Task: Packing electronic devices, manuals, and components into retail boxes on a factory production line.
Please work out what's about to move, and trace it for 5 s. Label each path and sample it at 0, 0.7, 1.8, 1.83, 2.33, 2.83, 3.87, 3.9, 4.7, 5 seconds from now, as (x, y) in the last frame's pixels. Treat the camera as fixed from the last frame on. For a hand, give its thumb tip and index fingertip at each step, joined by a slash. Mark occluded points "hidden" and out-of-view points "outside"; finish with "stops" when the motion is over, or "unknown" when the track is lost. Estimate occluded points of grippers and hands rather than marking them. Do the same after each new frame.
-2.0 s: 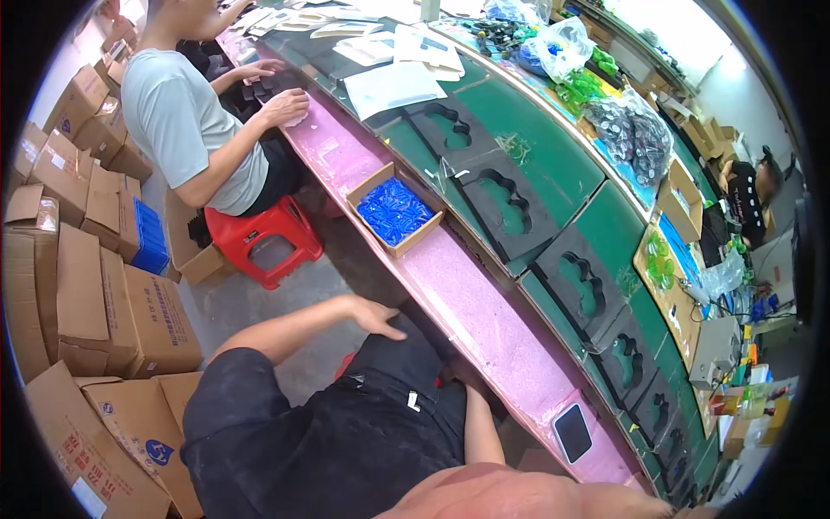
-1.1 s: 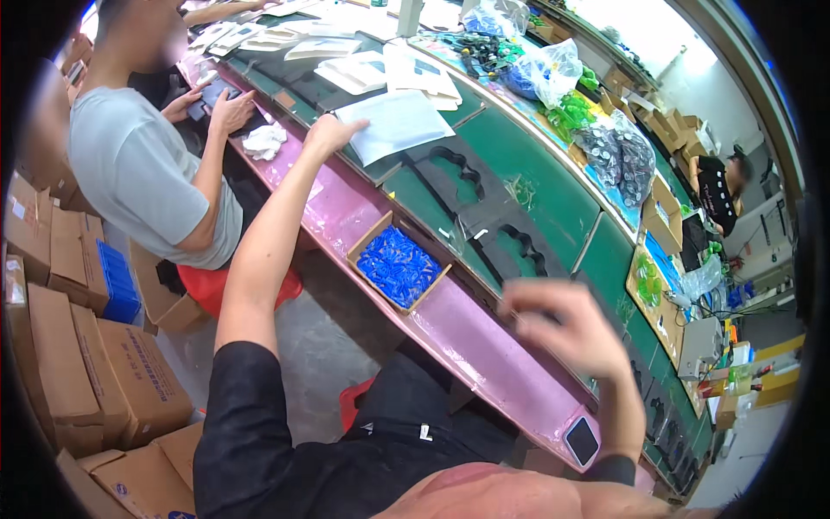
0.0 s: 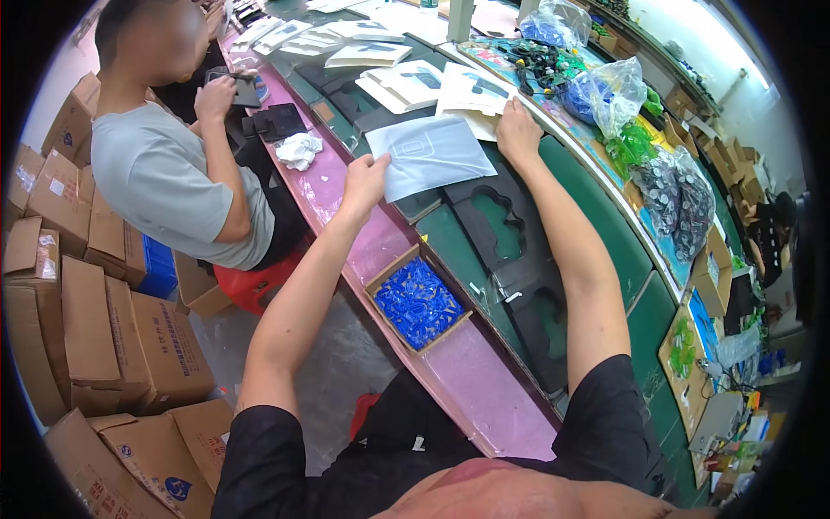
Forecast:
device in frosted plastic bag: (431, 156) (413, 160) (370, 171) (369, 170) (366, 174) (365, 170) hidden hidden (557, 382) (546, 397)
white printed retail box: (476, 95) (494, 149) (453, 172) (452, 172) (419, 178) (423, 175) (383, 220) (382, 228) (550, 446) (551, 445)
left hand: (389, 156)/(384, 173) (382, 149)/(384, 154) (327, 158)/(329, 155) (329, 159)/(330, 155) (367, 167)/(372, 168) (364, 154)/(382, 155) (380, 226)/(371, 189) (380, 225)/(374, 193) (527, 393)/(536, 360) (521, 399)/(536, 370)
right hand: (506, 119)/(509, 104) (542, 156)/(543, 154) (446, 190)/(454, 192) (444, 189)/(452, 191) (397, 186)/(418, 172) (474, 142)/(465, 153) (492, 204)/(464, 181) (499, 216)/(469, 192) (569, 421)/(580, 403) (561, 423)/(573, 407)

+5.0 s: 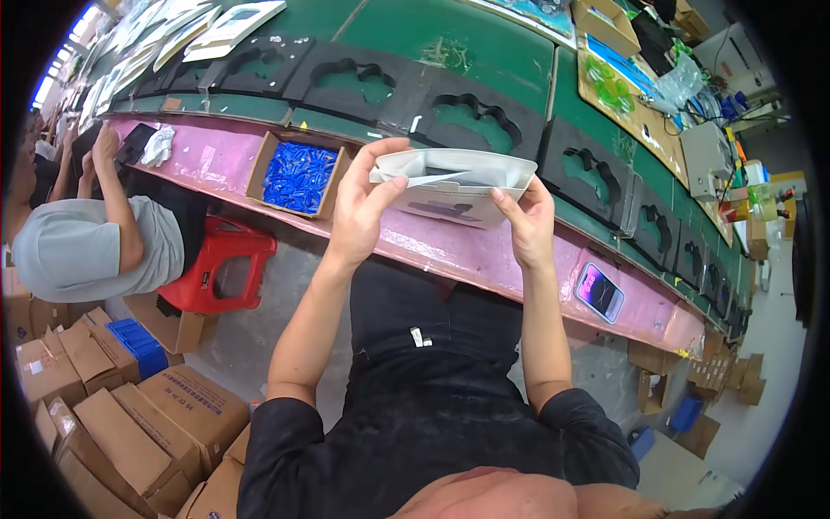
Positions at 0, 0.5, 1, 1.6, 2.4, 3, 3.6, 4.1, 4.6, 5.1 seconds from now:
device in frosted plastic bag: (451, 173) (465, 188) (465, 184) (466, 177) stops
left hand: (403, 178)/(403, 142) (426, 184)/(425, 162) (398, 173)/(417, 152) (398, 159)/(416, 144) (420, 182)/(423, 165) (423, 195)/(413, 179) (423, 195)/(416, 181) (404, 172)/(418, 153) (402, 162)/(411, 142) (410, 181)/(419, 150)
right hand: (490, 191)/(495, 169) (511, 185)/(514, 174) (510, 180)/(520, 159) (506, 191)/(522, 162) (505, 184)/(521, 164) (502, 185)/(529, 159) (498, 190)/(510, 182) (498, 189)/(511, 186) (500, 192)/(522, 182) (510, 187)/(521, 182)

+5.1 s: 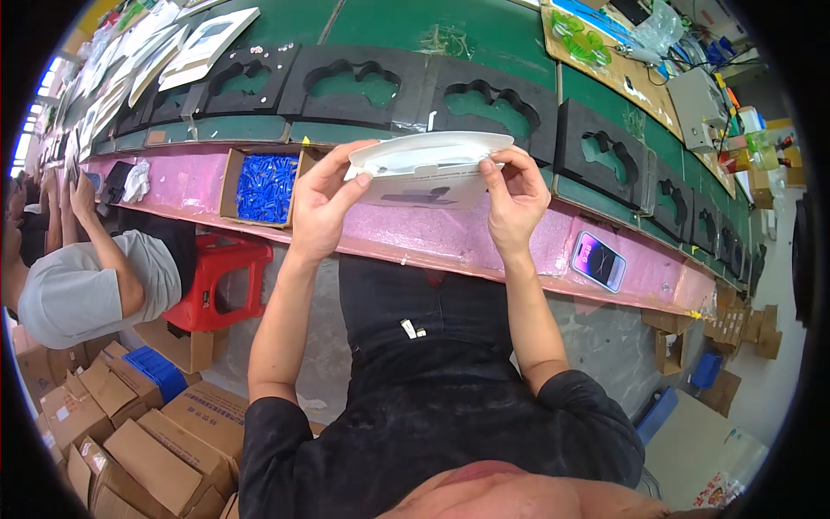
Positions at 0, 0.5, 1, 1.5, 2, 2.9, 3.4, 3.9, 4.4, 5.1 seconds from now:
left hand: (368, 177)/(372, 142) (369, 176)/(378, 148) (361, 175)/(379, 155) (359, 186)/(381, 182) (388, 185)/(386, 161) (389, 188)/(395, 155) (366, 178)/(401, 153) (375, 178)/(384, 149) (378, 177)/(394, 156) (361, 189)/(389, 177)
right hand: (479, 165)/(491, 158) (482, 166)/(494, 158) (485, 165)/(496, 158) (468, 183)/(475, 162) (464, 180)/(473, 167) (462, 179)/(466, 150) (486, 176)/(463, 158) (488, 176)/(467, 160) stops

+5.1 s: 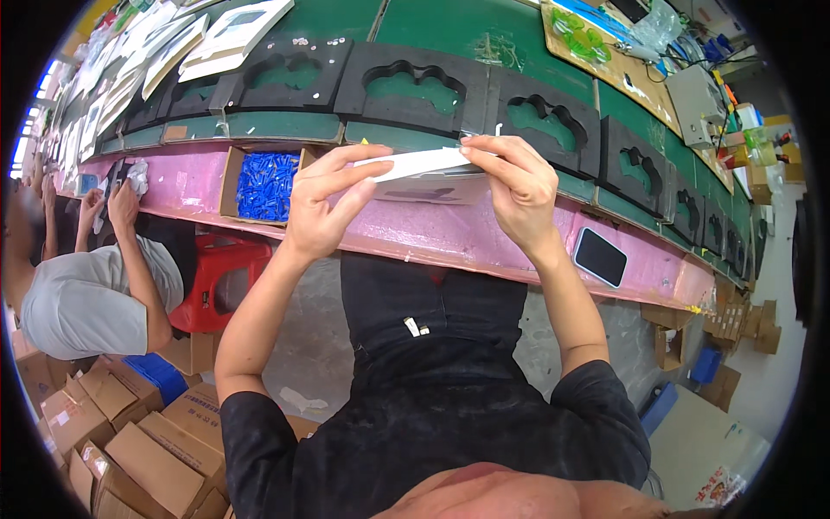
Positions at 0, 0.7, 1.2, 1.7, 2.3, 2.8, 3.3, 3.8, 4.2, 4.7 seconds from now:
white printed retail box: (425, 179) (423, 175) (428, 174) (431, 176) (431, 177) (436, 177) (441, 174) (441, 185) (441, 180) (453, 183)
left hand: (365, 181)/(390, 169) (386, 169)/(387, 141) (386, 155)/(389, 138) (384, 163)/(390, 145) (386, 157)/(391, 144) (390, 160)/(396, 145) (400, 159)/(404, 145) (436, 163)/(437, 144) (428, 161)/(433, 140) (422, 174)/(429, 153)
right hand: (487, 165)/(468, 151) (471, 169)/(465, 149) (469, 166)/(469, 142) (468, 174)/(470, 144) (495, 168)/(480, 144) (508, 156)/(492, 138) (482, 160)/(480, 141) (487, 153)/(481, 140) (479, 156)/(473, 139) (486, 180)/(485, 151)

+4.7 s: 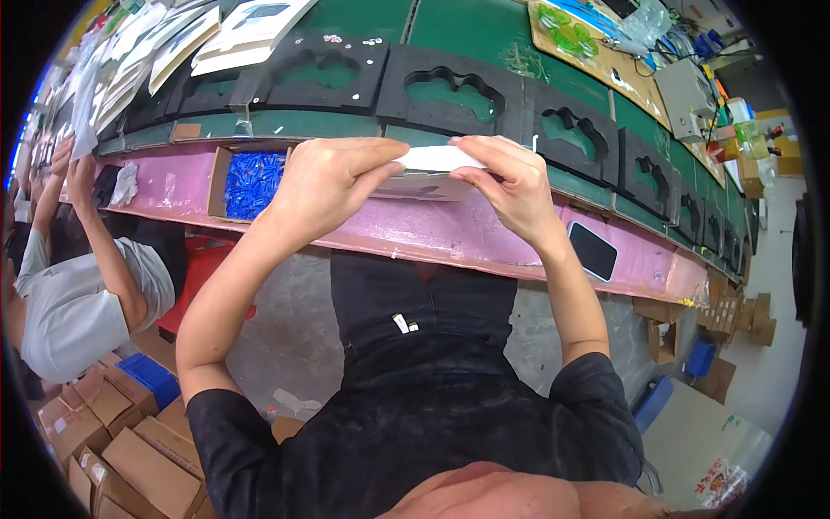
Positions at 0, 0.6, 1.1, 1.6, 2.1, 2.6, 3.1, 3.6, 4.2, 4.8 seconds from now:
white printed retail box: (424, 175) (429, 171) (420, 179) (412, 171) (430, 174) (414, 174) (404, 173) (393, 170) (391, 169) (381, 171)
left hand: (392, 167)/(399, 146) (385, 164)/(392, 144) (400, 162)/(405, 145) (390, 156)/(394, 141) (393, 170)/(399, 155) (361, 183)/(376, 158) (350, 179)/(362, 157) (326, 179)/(354, 154) (327, 177)/(350, 152) (324, 179)/(347, 152)
right hand: (458, 172)/(456, 143) (462, 163)/(461, 140) (470, 164)/(460, 143) (457, 155)/(450, 142) (464, 164)/(461, 149) (462, 164)/(455, 153) (463, 165)/(450, 153) (457, 171)/(449, 140) (468, 158)/(456, 145) (448, 182)/(449, 160)

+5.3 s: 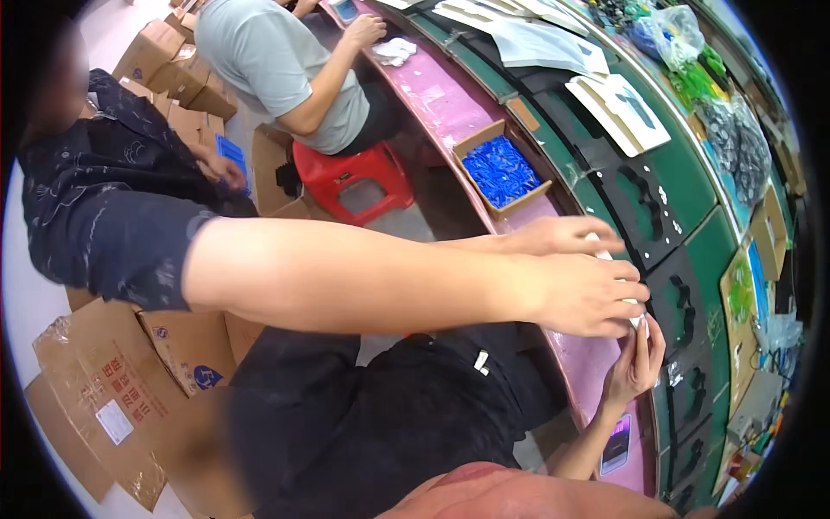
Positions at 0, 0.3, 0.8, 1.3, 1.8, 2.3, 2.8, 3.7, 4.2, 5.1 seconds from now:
white printed retail box: (622, 292) (616, 275) (594, 288) (571, 302) stops
left hand: (612, 308)/(623, 299) (628, 308)/(635, 307) (553, 327)/(565, 325) (577, 338)/(584, 335) (575, 335)/(580, 332) (573, 367)/(574, 358) (568, 380)/(574, 372) (570, 384)/(568, 377) (576, 379)/(574, 372) (583, 384)/(580, 377)
right hand: (635, 333)/(643, 320) (618, 345)/(644, 333) (618, 411)/(650, 398) outside outside outside (628, 499)/(634, 479) (657, 478)/(719, 463) unknown

